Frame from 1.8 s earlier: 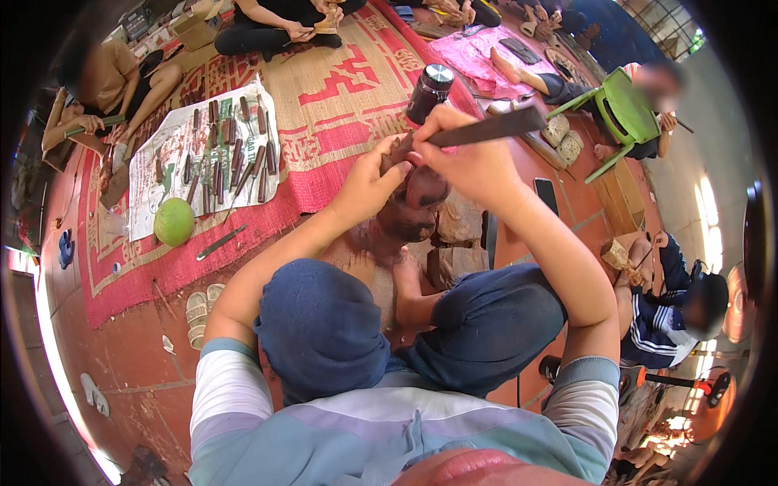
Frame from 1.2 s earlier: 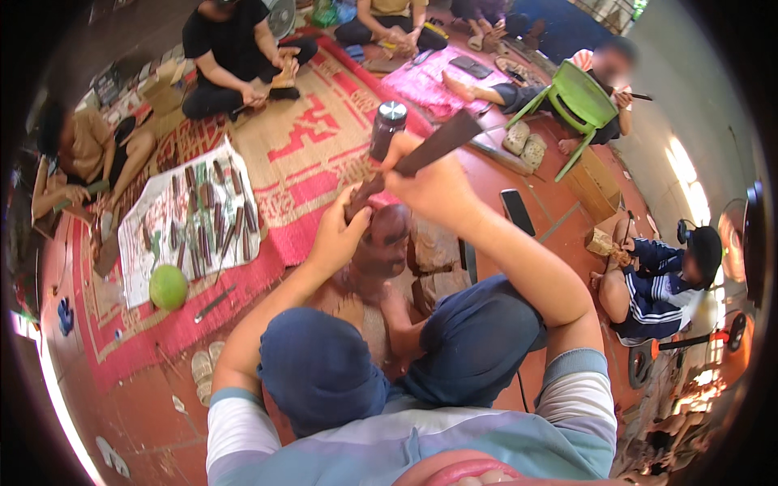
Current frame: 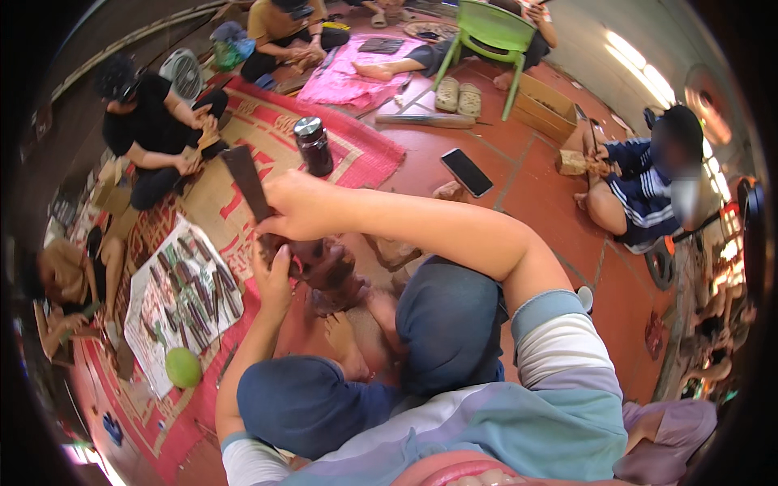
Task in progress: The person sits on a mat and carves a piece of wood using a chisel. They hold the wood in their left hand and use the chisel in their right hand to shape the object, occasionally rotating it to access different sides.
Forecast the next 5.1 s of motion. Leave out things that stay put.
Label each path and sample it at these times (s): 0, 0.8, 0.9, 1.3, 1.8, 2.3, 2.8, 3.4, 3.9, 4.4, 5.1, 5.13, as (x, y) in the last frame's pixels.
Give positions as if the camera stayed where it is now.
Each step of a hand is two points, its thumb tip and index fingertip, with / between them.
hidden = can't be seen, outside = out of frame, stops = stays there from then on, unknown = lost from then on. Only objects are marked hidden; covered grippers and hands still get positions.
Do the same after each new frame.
dark reddish-brown wooden statue: (331, 275) (318, 266) (322, 266) (327, 280) (327, 291) (330, 279) (322, 274) (327, 272) (324, 266) (326, 276) (324, 265) (324, 265)
long flat metal chisel: (252, 194) (263, 141) (332, 66) (240, 185) (223, 179) (226, 219) (218, 210) (224, 189) (227, 173) (202, 205) (260, 170) (256, 174)
left hand: (284, 247)/(272, 222) (266, 244)/(261, 224) (264, 238)/(263, 219) (251, 237)/(252, 233) (245, 244)/(241, 234) (256, 239)/(252, 229) (259, 238)/(257, 230) (264, 237)/(255, 223) (269, 237)/(257, 219) (269, 237)/(264, 233) (297, 235)/(279, 204) (297, 235)/(279, 204)
right hand: (267, 235)/(264, 224) (265, 187)/(269, 177) (285, 132)/(289, 127) (256, 237)/(256, 232) (242, 241)/(243, 232) (258, 244)/(251, 231) (248, 234)/(244, 219) (252, 227)/(244, 213) (254, 221)/(248, 210) (246, 236)/(235, 211) (263, 215)/(258, 207) (263, 218)/(257, 210)

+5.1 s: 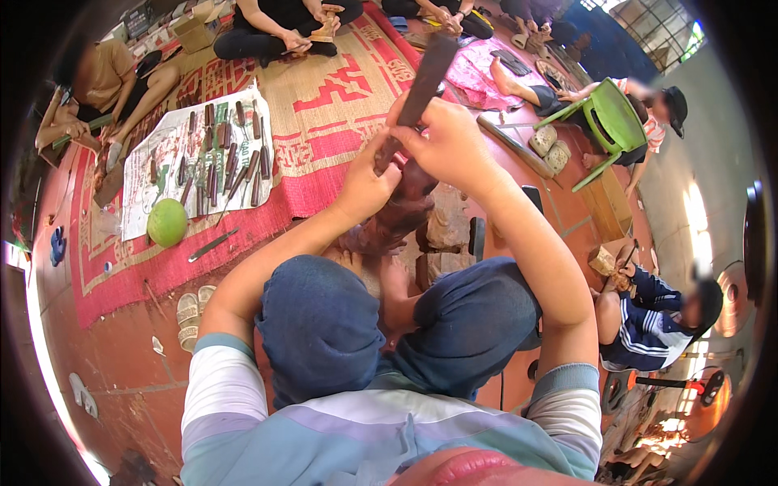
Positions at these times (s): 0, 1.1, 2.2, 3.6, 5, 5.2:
long flat metal chisel: (422, 89) (372, 84) (450, 85) (528, 76) (424, 64) (415, 62)
left hand: (395, 165)/(398, 128) (401, 166)/(401, 129) (397, 167)/(404, 126) (399, 164)/(404, 125) (394, 153)/(392, 146) (393, 149)/(392, 139)
right hand: (398, 128)/(398, 118) (399, 124)/(399, 106) (411, 124)/(409, 115) (459, 86)/(456, 79) (403, 111)/(406, 104) (402, 112)/(406, 103)

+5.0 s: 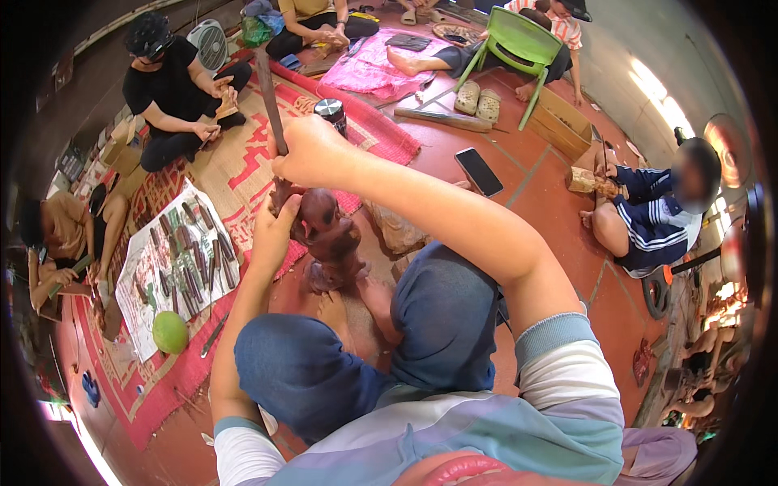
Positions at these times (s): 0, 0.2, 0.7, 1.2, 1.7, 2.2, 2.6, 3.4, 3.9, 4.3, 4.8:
dark reddish-brown wooden statue: (332, 241) (330, 240) (329, 238) (328, 239) (328, 239) (328, 239) (328, 239) (328, 239) (338, 239) (339, 241) (349, 230)
long flat metal chisel: (272, 112) (267, 114) (282, 122) (406, 87) (398, 125) (400, 119) (424, 150) (458, 199) (447, 205) (443, 209) (434, 234)
left hand: (298, 197)/(298, 190) (294, 195)/(295, 184) (301, 191)/(303, 183) (255, 301)/(263, 293) (242, 385)/(252, 373) (235, 386)/(189, 364) (318, 371)/(294, 344) (287, 268)/(238, 247) (324, 191)/(279, 171) (311, 209)/(274, 185) (313, 212)/(290, 187)
right hand: (275, 163)/(278, 154) (279, 163)/(281, 152) (286, 168)/(286, 161) (359, 122)/(361, 117) (363, 154)/(357, 147) (364, 134)/(357, 116) (388, 141)/(386, 140) (443, 182)/(434, 183) (434, 189)/(428, 194) (420, 195)/(416, 203) (410, 220)/(410, 224)

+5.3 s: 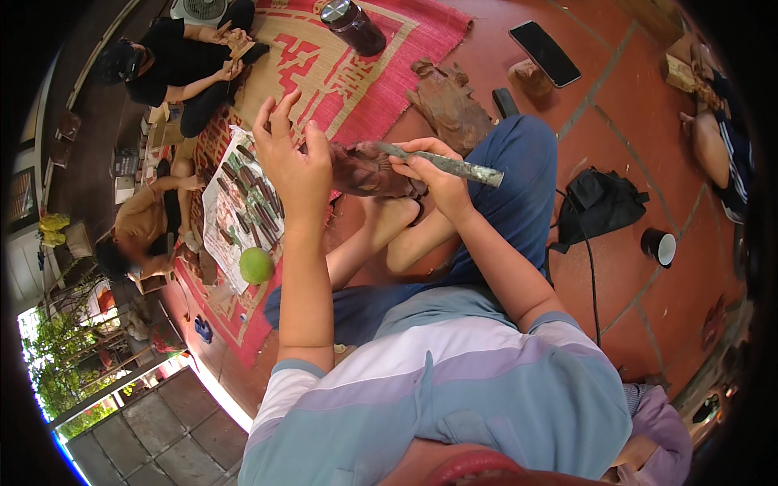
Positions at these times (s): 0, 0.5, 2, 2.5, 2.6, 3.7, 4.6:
left hand: (309, 124)/(296, 95) (304, 124)/(297, 94) (300, 125)/(292, 95) stops
right hand: (409, 158)/(407, 147) (400, 158)/(422, 159) (391, 158)/(414, 167) (382, 159)/(408, 164) (383, 154)/(408, 160) (384, 159)/(407, 170) (376, 157)/(401, 166)

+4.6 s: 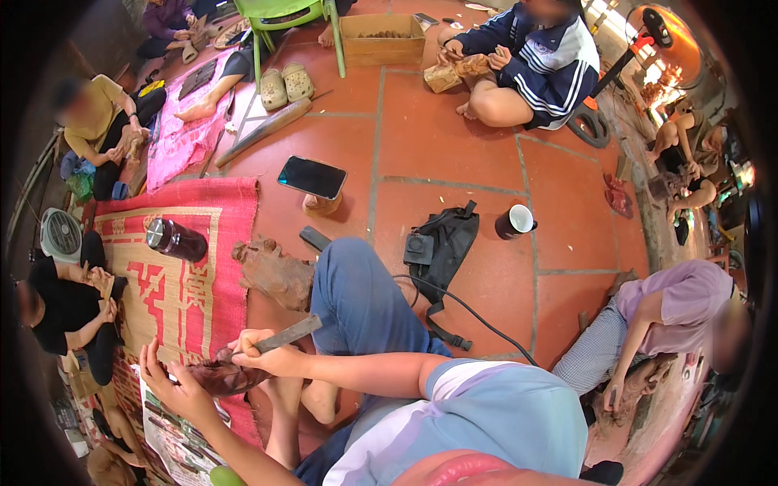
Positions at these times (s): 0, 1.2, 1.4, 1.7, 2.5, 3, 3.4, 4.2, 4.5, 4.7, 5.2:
long flat metal chisel: (280, 339) (283, 326) (284, 327) (285, 328) (275, 331) (285, 330) (285, 329) (282, 321) (282, 319) (277, 318) (276, 313)
right hand: (239, 356)/(260, 352) (244, 351)/(264, 346) (245, 353)/(266, 347) (245, 353)/(265, 349) (238, 356)/(254, 349) (242, 351)/(259, 348) (244, 350)/(259, 350) (245, 340)/(263, 335) stops

